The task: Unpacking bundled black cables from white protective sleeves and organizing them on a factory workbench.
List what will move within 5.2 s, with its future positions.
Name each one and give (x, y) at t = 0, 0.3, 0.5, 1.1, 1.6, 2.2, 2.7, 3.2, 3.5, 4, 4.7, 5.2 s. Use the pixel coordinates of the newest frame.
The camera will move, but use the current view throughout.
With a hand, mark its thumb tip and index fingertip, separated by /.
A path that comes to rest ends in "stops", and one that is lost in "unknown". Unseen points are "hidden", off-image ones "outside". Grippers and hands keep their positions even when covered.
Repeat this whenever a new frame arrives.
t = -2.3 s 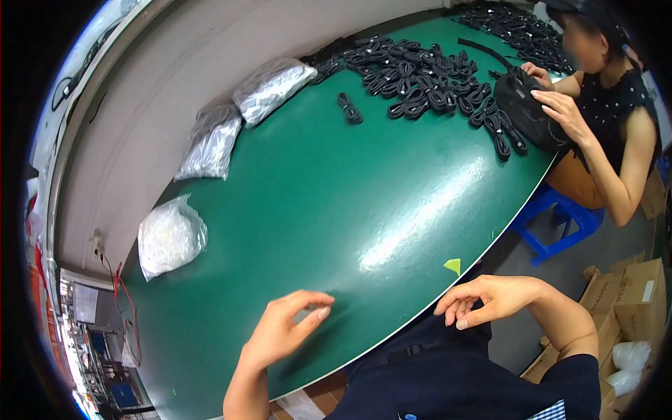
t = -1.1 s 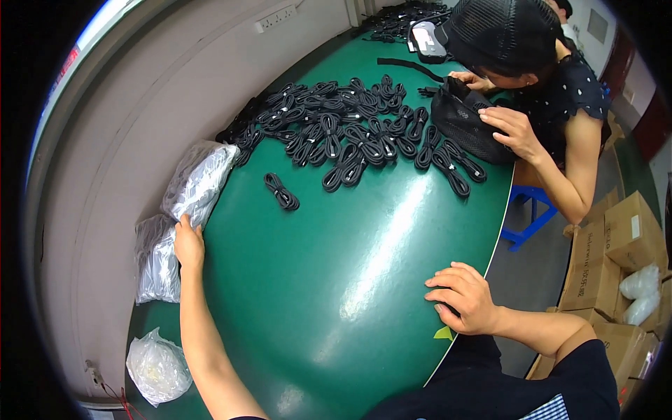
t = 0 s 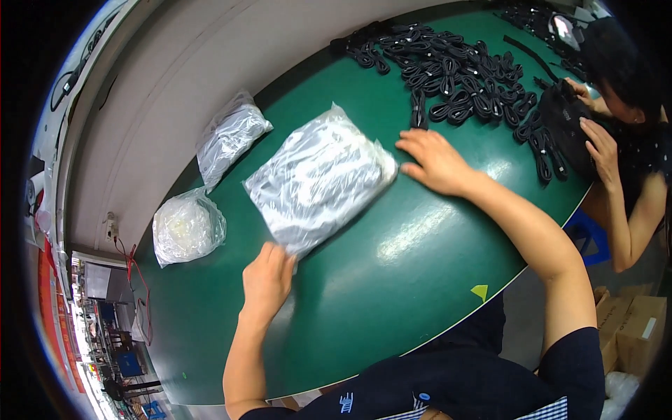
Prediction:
clear plastic bag of sleeved cables: (318, 181) (298, 219) (316, 215) (306, 216) (311, 222) (316, 220) (328, 229) (373, 265) (374, 268) (367, 290) (368, 287) (379, 269)
left hand: (292, 260)/(282, 261) (228, 268)/(226, 259) (285, 199)/(282, 174) (309, 166)/(312, 152) (321, 170)/(324, 165) (322, 194)/(330, 190) (347, 245)/(346, 239) (386, 316)/(384, 305) (378, 325)/(374, 312) (326, 308)/(306, 307) (360, 318)/(325, 312) (392, 324)/(395, 287)
right hand: (409, 166)/(401, 142) (377, 159)/(365, 146) (343, 198)/(326, 178) (328, 215)/(338, 204) (349, 230)/(357, 229) (328, 204)/(340, 207) (363, 247)/(375, 244) (412, 328)/(425, 313) (417, 330)/(435, 315) (444, 311)/(458, 299) (414, 324)/(438, 310) (441, 307)/(433, 285)

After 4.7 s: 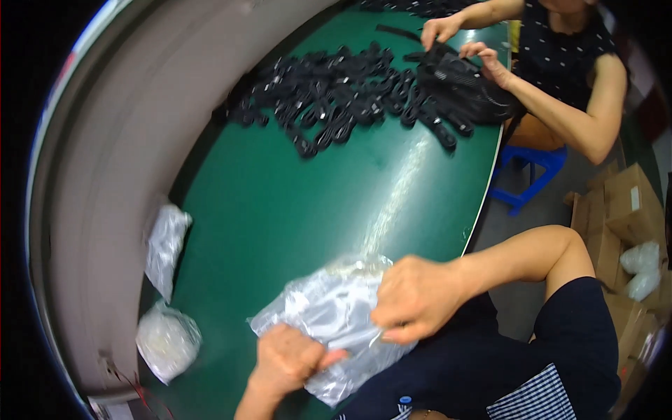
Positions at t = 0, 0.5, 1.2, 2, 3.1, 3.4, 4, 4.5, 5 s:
clear plastic bag of sleeved cables: (334, 320) (327, 305) (340, 315) (338, 306) (221, 177) (183, 207) (180, 183) (176, 178) (218, 188)
left hand: (339, 351)/(305, 359) (365, 346)/(348, 315) (368, 369)/(334, 379) (291, 343)/(268, 316) (166, 215)/(172, 203) (90, 192)/(112, 175) (89, 161)/(107, 140) (73, 177)/(84, 149) (190, 205)/(181, 216)
right hand: (386, 337)/(401, 316) (403, 311)/(383, 297) (425, 325)/(440, 303) (410, 287)/(420, 265) (264, 153)/(262, 167) (229, 158)/(236, 174) (214, 165)/(233, 160) (212, 139)/(222, 141) (214, 137)/(223, 130)

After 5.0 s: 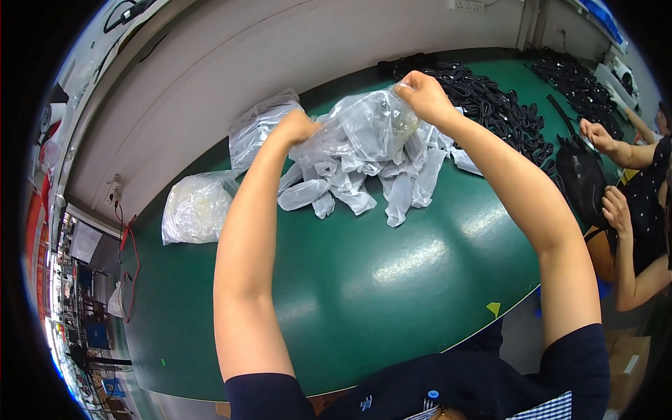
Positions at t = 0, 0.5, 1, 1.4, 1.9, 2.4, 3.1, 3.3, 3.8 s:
clear plastic bag of sleeved cables: (362, 126) (350, 95) (341, 112) (350, 186) (247, 246) (231, 241) hidden hidden hidden
clear bag stuffed with plastic scraps: (196, 208) (196, 208) (196, 208) (196, 208) (203, 225) (244, 251) (230, 243) (233, 245) (228, 220)
pile of cables in white sleeves: (362, 176) (362, 176) (362, 176) (362, 176) (362, 176) (362, 176) (362, 176) (362, 176) (405, 147)
cable in wide white sleeve: (466, 162) (466, 162) (466, 162) (466, 162) (466, 162) (466, 162) (466, 162) (466, 162) (493, 162)
left hand: (324, 122)/(304, 125) (288, 25)/(297, 34) (341, 119)/(326, 89) (254, 172)/(239, 169) (224, 230)/(221, 219) (232, 253)/(232, 236) (227, 251)/(225, 244) (207, 238)/(209, 234) (392, 131)/(389, 118)
right hand: (395, 87)/(402, 88) (385, 79)/(391, 87) (353, 79)/(348, 81) (346, 182)/(333, 166) (259, 241)/(245, 224) (225, 259)/(221, 244) (255, 284)/(248, 273) (289, 281)/(281, 272) (452, 162)/(451, 142)

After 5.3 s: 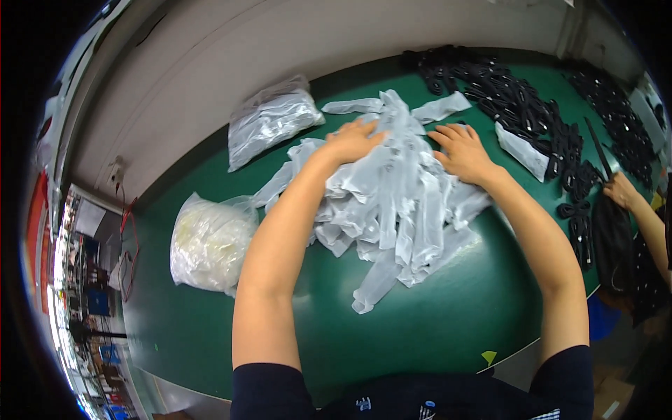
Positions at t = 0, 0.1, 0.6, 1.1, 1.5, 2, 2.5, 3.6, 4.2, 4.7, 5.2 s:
clear plastic bag of sleeved cables: (273, 120) (273, 120) (265, 121) (239, 123) (211, 162) (364, 335) (375, 348) (383, 324) (373, 333) (384, 337) (396, 339)
pile of cables in white sleeves: (388, 199) (390, 197) (392, 186) (389, 182) (394, 168) (388, 166) stops
left hand: (385, 136)/(374, 121) (385, 130)/(380, 118) (298, 126)/(295, 100) (223, 103)/(213, 99) (145, 126)/(155, 118) (351, 383)/(356, 382) (382, 374)/(391, 361) (395, 370)/(397, 368) (385, 399)/(373, 393) (382, 343)/(357, 345) (398, 270)/(441, 243)
right hand: (434, 153)/(434, 132) (444, 158)/(441, 137) (378, 316)/(347, 283) (344, 285)/(323, 256) (338, 248)/(324, 218) (446, 251)/(431, 231) (429, 366)/(422, 361) (421, 381)/(423, 375) (432, 403)/(438, 390) (449, 384)/(458, 378) (446, 355)/(454, 331)

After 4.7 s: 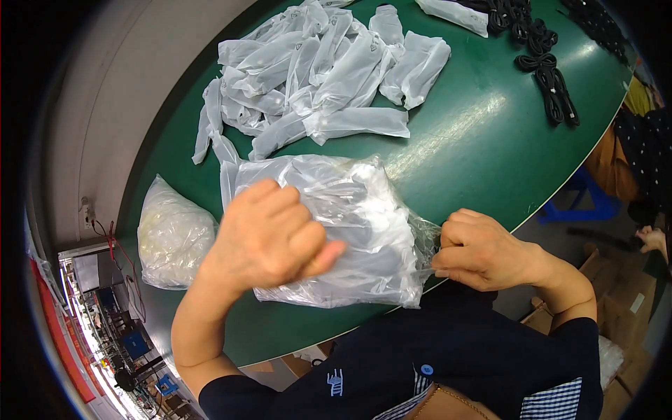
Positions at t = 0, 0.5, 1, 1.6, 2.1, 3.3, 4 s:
clear plastic bag of sleeved cables: (331, 231) (334, 225) (325, 213) (302, 217) (311, 198) (306, 190) (235, 203)
left hand: (330, 238)/(292, 245) (324, 149)/(361, 102) (379, 117)/(368, 119) (302, 80)/(309, 86) (270, 91)/(267, 84) (216, 128)/(227, 133) (255, 254)/(208, 214)
right hand: (441, 277)/(448, 267) (418, 238)/(413, 201) (374, 238)/(375, 218) (368, 210)/(343, 152) (385, 197)/(376, 164) (356, 233)/(350, 177) (249, 177)/(229, 178)

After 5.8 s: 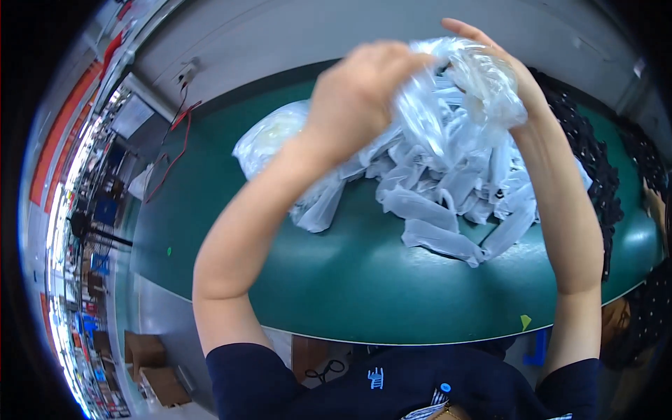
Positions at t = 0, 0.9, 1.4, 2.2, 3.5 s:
clear plastic bag of sleeved cables: (462, 89) (295, 158) hidden hidden hidden
clear bag stuffed with plastic scraps: (273, 142) (253, 167) (265, 218) (254, 161) (345, 153)
left hand: (383, 86)/(404, 62) (259, 198)/(261, 184) (247, 247)/(257, 237) (263, 142)/(262, 152) (493, 116)/(494, 121)
right hand: (452, 49)/(428, 29) (284, 167)/(283, 146) (244, 223)/(246, 218) (475, 230)/(464, 218) (584, 138)/(579, 141)

